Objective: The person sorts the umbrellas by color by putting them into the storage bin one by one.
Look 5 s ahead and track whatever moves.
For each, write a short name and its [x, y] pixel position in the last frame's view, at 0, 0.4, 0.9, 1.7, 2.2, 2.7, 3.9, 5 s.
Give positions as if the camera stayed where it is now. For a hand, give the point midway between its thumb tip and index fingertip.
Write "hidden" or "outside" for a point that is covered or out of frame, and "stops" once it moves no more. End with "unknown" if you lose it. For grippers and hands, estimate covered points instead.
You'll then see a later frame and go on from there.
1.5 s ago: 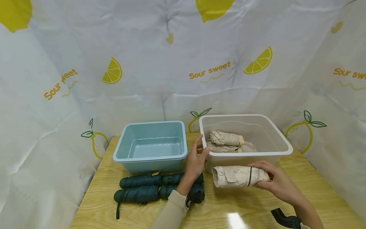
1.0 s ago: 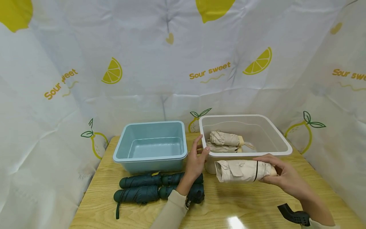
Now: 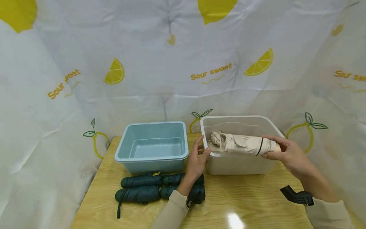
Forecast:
beige folded umbrella with black stripe: [249, 145] [246, 131] [240, 125] [233, 128] [227, 129] [226, 131] stops
left hand: [211, 142] [211, 142] [211, 142] [211, 142] [211, 142] [211, 142] [211, 142] [141, 145]
right hand: [266, 146] [263, 132] [254, 126] [245, 125] [240, 125] [242, 130] [245, 120] [210, 182]

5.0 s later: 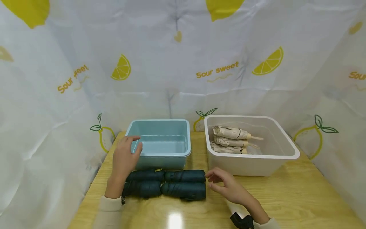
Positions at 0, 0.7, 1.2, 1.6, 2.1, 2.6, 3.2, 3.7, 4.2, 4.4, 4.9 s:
dark green folded umbrella: [184, 190] [184, 190] [184, 191] [184, 191] [184, 193] [185, 192] [186, 190] [184, 180] [181, 170] [180, 163] [177, 147]
left hand: [144, 141] [127, 140] stops
right hand: [211, 182] [203, 191] [200, 192] [200, 194] [201, 195] [201, 191] [202, 187] [202, 180] [202, 168] [201, 162] [197, 147]

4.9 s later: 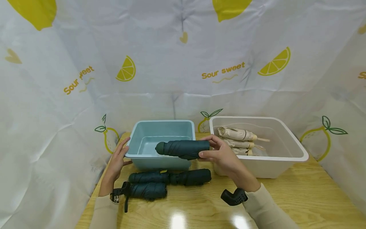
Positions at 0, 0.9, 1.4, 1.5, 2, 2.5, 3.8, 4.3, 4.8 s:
dark green folded umbrella: [184, 149] [173, 137] [170, 136] [169, 136] [167, 135] [165, 132] [163, 136] [165, 139] [162, 144]
right hand: [204, 149] [192, 135] [186, 134] [185, 134] [181, 132] [177, 129] [171, 132] [177, 133] [178, 133]

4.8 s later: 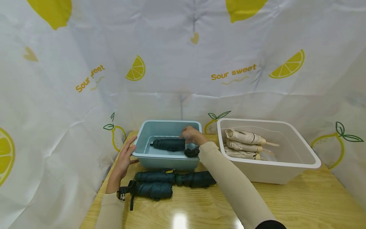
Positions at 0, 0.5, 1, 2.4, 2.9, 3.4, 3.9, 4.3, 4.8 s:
right hand: [184, 134] [185, 128] [207, 167] [208, 181] [210, 183] [211, 181] stops

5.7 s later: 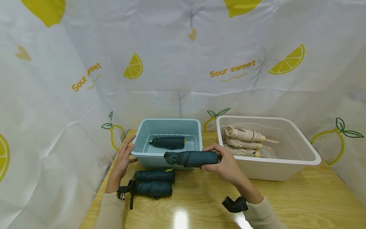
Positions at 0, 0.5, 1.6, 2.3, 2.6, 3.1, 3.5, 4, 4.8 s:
dark green folded umbrella: [192, 158] [184, 143] [170, 131] [165, 132] [166, 134] [165, 139] [165, 140] [164, 144] [165, 147]
right hand: [206, 160] [198, 144] [183, 131] [176, 131] [176, 133] [174, 137] [172, 137] [173, 138] [178, 141]

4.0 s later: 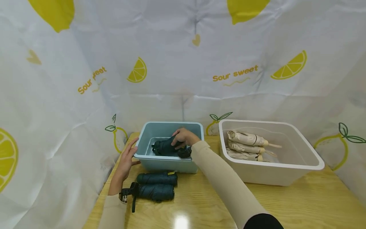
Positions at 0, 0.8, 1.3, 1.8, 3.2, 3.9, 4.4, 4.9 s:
right hand: [176, 141] [181, 144] [184, 146] [175, 139] [168, 195] [169, 196] [172, 193] [174, 192]

